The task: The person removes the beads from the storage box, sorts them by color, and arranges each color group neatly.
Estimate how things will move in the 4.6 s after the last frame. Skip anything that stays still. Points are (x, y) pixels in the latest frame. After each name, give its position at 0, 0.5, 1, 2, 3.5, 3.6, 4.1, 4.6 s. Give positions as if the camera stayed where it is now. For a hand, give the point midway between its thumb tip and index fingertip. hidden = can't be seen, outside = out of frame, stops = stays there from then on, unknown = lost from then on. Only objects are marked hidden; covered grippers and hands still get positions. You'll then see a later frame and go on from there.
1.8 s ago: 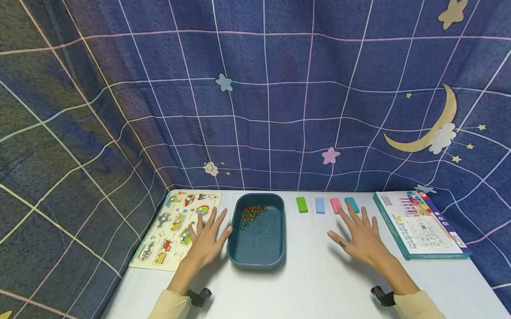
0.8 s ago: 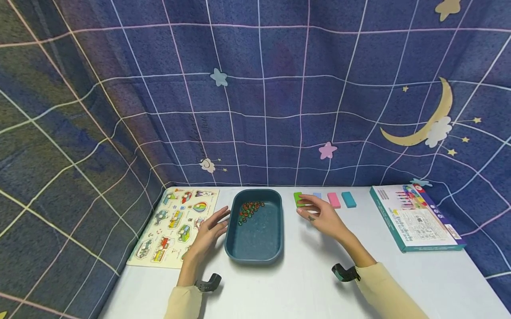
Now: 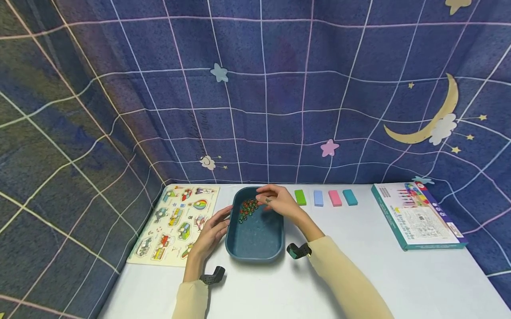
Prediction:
right hand: (252, 194) (242, 209) (240, 218) (289, 213) (250, 197) (244, 199) (235, 219) (237, 215)

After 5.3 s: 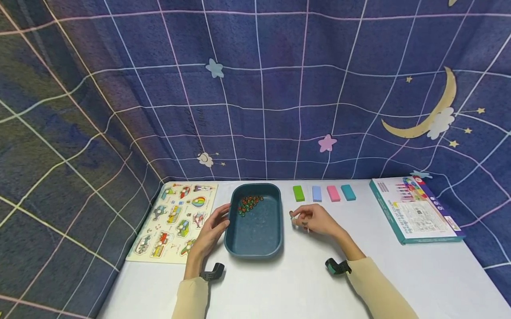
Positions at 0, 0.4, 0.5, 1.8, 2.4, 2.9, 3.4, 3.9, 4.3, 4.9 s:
green glass bead: hidden hidden hidden hidden hidden (253, 201) (300, 220) (301, 229) stops
right hand: (289, 220) (291, 231) (291, 231) (234, 202) (237, 217) (249, 201) (295, 220) (295, 230) (294, 224) (249, 198)

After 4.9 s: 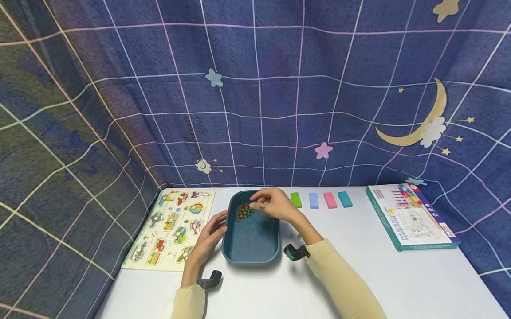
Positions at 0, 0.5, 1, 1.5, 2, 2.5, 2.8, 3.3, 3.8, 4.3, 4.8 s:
green glass bead: hidden hidden (239, 212) (281, 205) (306, 234) stops
right hand: (247, 203) (233, 219) (235, 211) (274, 206) (306, 233) (302, 236) (303, 235) (281, 213) (240, 202) (237, 216) (242, 205)

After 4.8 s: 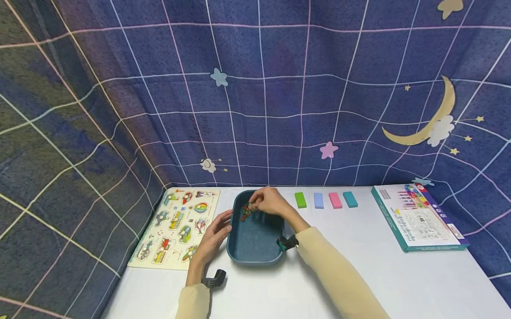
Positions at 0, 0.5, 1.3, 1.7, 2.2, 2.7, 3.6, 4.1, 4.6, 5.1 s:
green glass bead: (250, 206) (306, 221) (318, 234) stops
red glass bead: hidden hidden hidden hidden hidden hidden (279, 196) (302, 219) stops
right hand: (247, 205) (302, 220) (313, 236) (310, 224) (257, 200) (241, 214) (273, 198) (298, 218) (299, 219) (276, 199)

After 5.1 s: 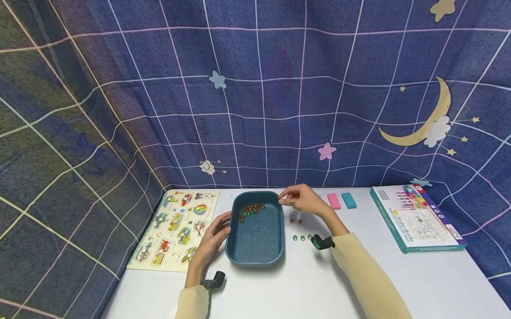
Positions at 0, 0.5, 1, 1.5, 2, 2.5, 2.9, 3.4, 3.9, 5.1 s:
red glass bead: hidden hidden hidden (242, 211) (283, 203) (308, 221) stops
right hand: (275, 200) (235, 204) (238, 221) (238, 211) (279, 204) (305, 221) (304, 221) (274, 199) (238, 205) (252, 198)

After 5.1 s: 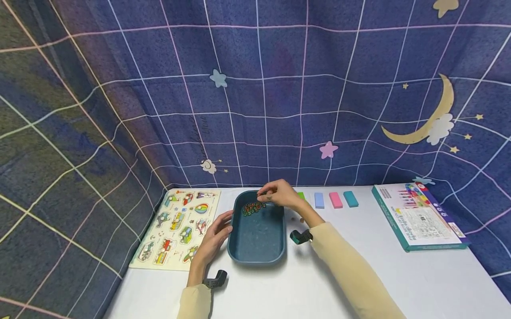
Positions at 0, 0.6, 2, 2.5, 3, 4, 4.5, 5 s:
red glass bead: (259, 196) (313, 216) (316, 220) stops
green glass bead: hidden hidden hidden hidden hidden (294, 206) (325, 233) (325, 234)
right hand: (254, 197) (308, 215) (276, 197) (239, 203) (241, 215) (288, 208) (320, 233) (318, 231)

